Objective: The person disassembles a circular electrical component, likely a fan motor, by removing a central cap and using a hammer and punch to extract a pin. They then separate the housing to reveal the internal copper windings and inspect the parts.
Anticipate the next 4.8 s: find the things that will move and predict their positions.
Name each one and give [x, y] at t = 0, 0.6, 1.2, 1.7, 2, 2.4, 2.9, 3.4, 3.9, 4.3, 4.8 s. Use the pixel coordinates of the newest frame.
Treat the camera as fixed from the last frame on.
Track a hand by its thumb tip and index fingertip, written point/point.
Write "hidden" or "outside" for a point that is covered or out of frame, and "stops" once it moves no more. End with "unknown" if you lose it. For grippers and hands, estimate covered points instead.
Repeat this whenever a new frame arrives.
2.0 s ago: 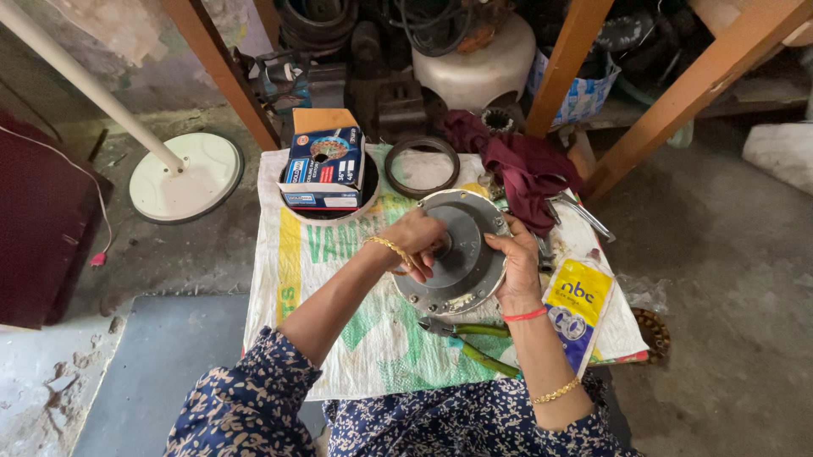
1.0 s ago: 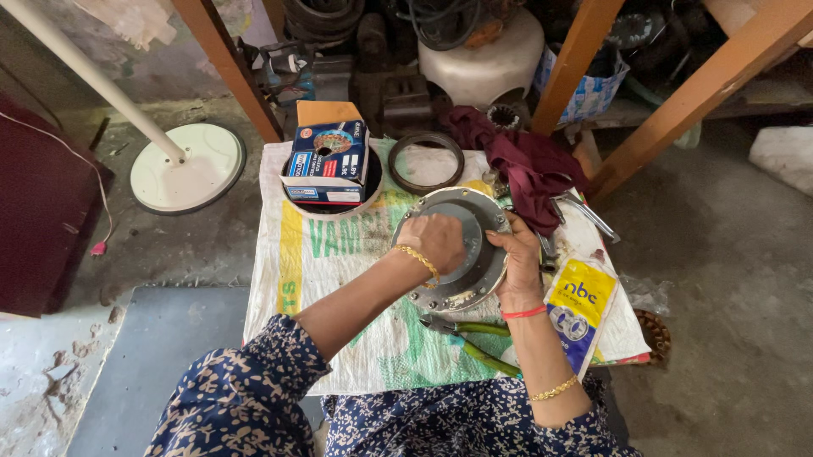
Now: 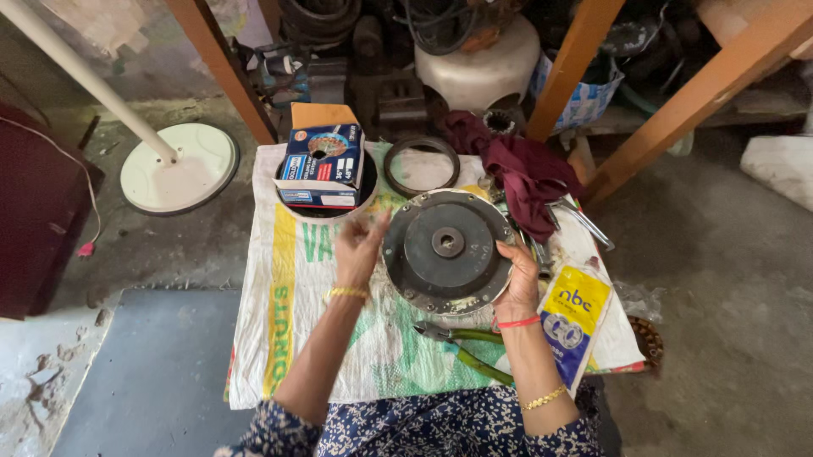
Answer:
round grey fan motor housing with wires: [447, 250] [445, 250] [454, 222] [437, 222] [435, 225] [437, 230] [437, 226] [441, 225] [445, 226] stops
left hand: [383, 215]/[368, 220] [391, 240]/[399, 231] [390, 222]/[398, 207] [377, 223]/[385, 208] [375, 228]/[381, 211] [375, 230]/[382, 215] [376, 224]/[384, 210] [381, 220]/[390, 208] [387, 223]/[396, 210] stops
right hand: [502, 247]/[496, 223] [516, 215]/[480, 213] [444, 253]/[469, 226] [450, 230]/[465, 205] [463, 215]/[458, 199] [472, 211]/[461, 199] [479, 213]/[464, 202] [476, 210]/[458, 201] [477, 207]/[456, 199] [485, 203]/[463, 195] [504, 211]/[481, 198]

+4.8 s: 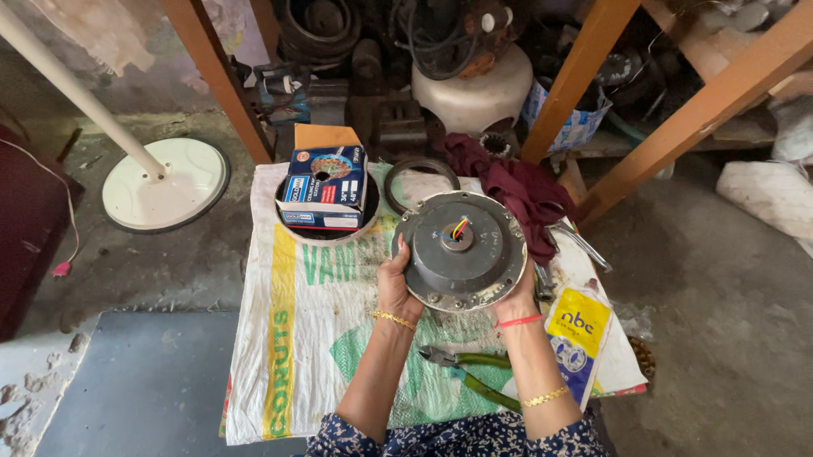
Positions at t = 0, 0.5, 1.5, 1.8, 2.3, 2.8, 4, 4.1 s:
left hand: [404, 243]/[411, 230] [402, 244]/[409, 231] [392, 246]/[419, 232] [391, 243]/[417, 230] [390, 244]/[413, 230] stops
right hand: [516, 232]/[493, 219] [515, 233]/[492, 222] [431, 244]/[445, 215] [438, 238]/[453, 231] [454, 228]/[464, 226] [453, 229]/[463, 229] [464, 235]/[465, 234] [481, 224]/[482, 211]

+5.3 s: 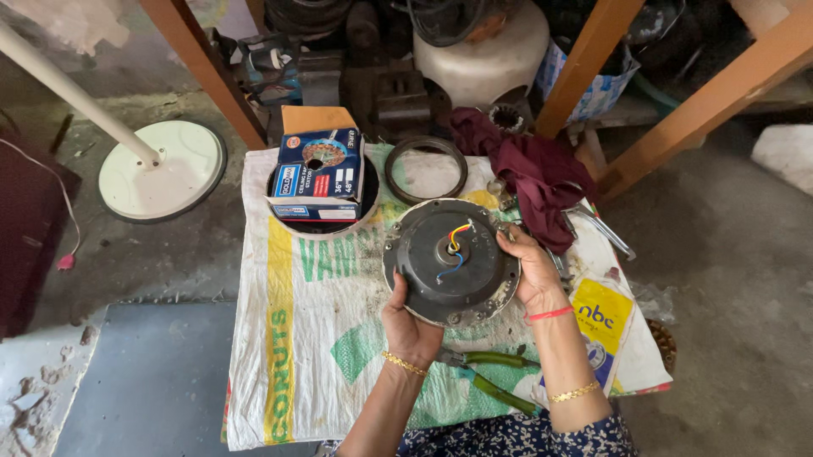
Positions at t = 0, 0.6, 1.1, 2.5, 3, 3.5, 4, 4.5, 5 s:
round grey fan motor housing with wires: [451, 261] [449, 267] [447, 269] [442, 273] stops
left hand: [395, 273]/[420, 256] [392, 276]/[412, 259] [388, 276]/[387, 260] [385, 268]/[384, 256] [390, 266]/[388, 253] [391, 270]/[388, 257] [390, 274]/[381, 244] [392, 269]/[392, 254] [389, 266]/[390, 258]
right hand: [502, 236]/[494, 224] [501, 243]/[494, 236] [501, 246]/[494, 240] [495, 250]/[491, 249] [499, 253]/[496, 247] [495, 249]/[489, 246] [498, 265]/[496, 231] [493, 253]/[497, 232] [433, 275]/[436, 260]

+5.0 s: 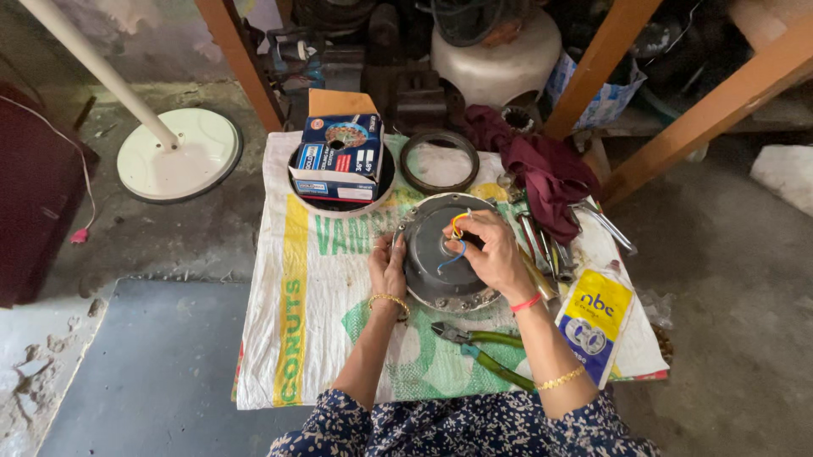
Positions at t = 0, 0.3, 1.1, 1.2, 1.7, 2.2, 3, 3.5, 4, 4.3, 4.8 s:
hammer with wooden handle: [533, 274] [533, 274] [533, 274] [533, 274] [533, 274] [533, 274] [533, 274] [533, 274] [533, 274] [533, 274] [527, 238]
left hand: [400, 241]/[401, 235] [403, 241]/[400, 241] [401, 239]/[399, 230] [403, 239]/[390, 225] [466, 239]/[459, 223] [461, 242]/[456, 229] [469, 248]/[457, 232] [474, 239]/[466, 226] [473, 245]/[463, 230] [466, 247]/[460, 229] [476, 264]/[454, 217]
right hand: [445, 244]/[449, 230] [449, 230]/[457, 220] [432, 246]/[455, 221] [430, 250]/[454, 224] [465, 255]/[466, 225] [462, 260]/[455, 217] [457, 223]/[466, 220] [472, 265]/[476, 205] [463, 256]/[485, 214] [463, 263]/[481, 217] [527, 261]/[524, 241]

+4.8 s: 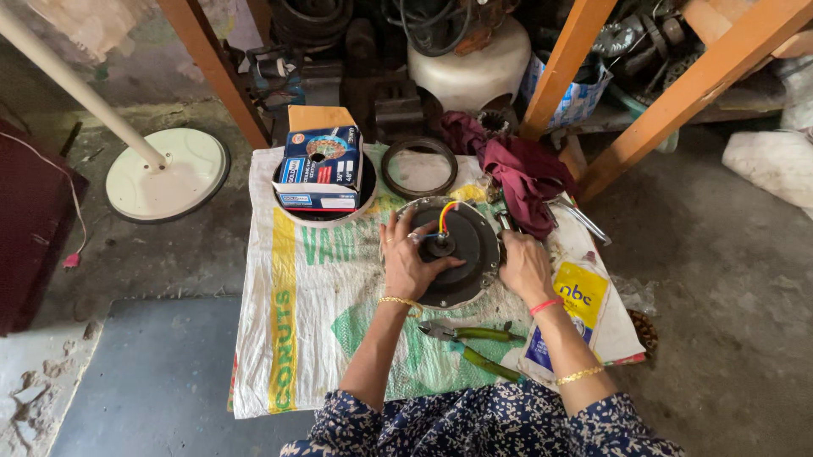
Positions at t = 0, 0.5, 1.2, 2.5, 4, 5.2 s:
hammer with wooden handle: [507, 236] [506, 235] [484, 266] [488, 275] [468, 291] [488, 266]
left hand: [459, 263]/[435, 219] [457, 263]/[435, 231] [457, 260]/[436, 228] [387, 230]/[387, 231] [388, 226]/[385, 231] [392, 224]/[390, 226]
right hand: [510, 258]/[506, 239] [504, 240]/[503, 222] [477, 281]/[480, 274] [484, 296]/[486, 288] [464, 309]/[476, 298] [483, 281]/[486, 275]

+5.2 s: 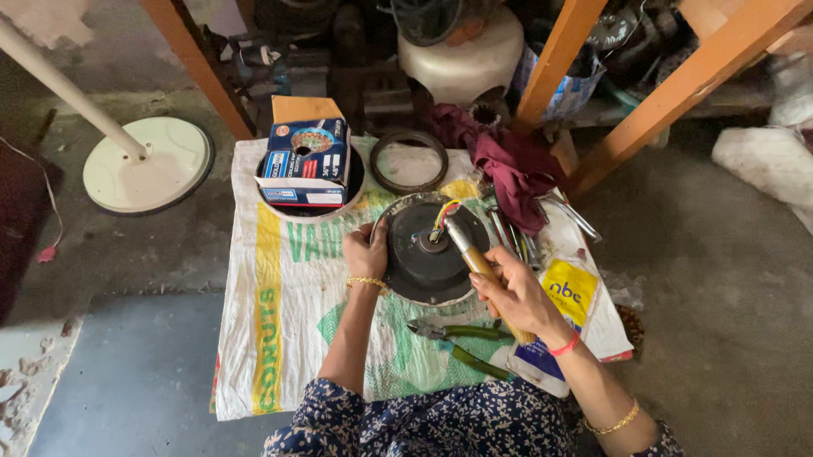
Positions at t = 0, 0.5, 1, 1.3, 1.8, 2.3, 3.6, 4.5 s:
hammer with wooden handle: [478, 264] [476, 290] [441, 287] [441, 278] [460, 293] [487, 257] [497, 228] [497, 228]
left hand: [382, 221]/[379, 223] [380, 221]/[378, 224] [380, 223]/[379, 229] [379, 224]/[378, 228] [380, 224]/[380, 228] [379, 225]/[378, 228] [405, 245]/[394, 232] [411, 257]/[400, 218]
right hand: [473, 279]/[476, 273] [472, 308]/[473, 299] [434, 301]/[445, 292] [433, 292]/[448, 282] [455, 311]/[468, 301] [480, 272]/[487, 263] [454, 224]/[453, 233] [460, 255]/[472, 192]

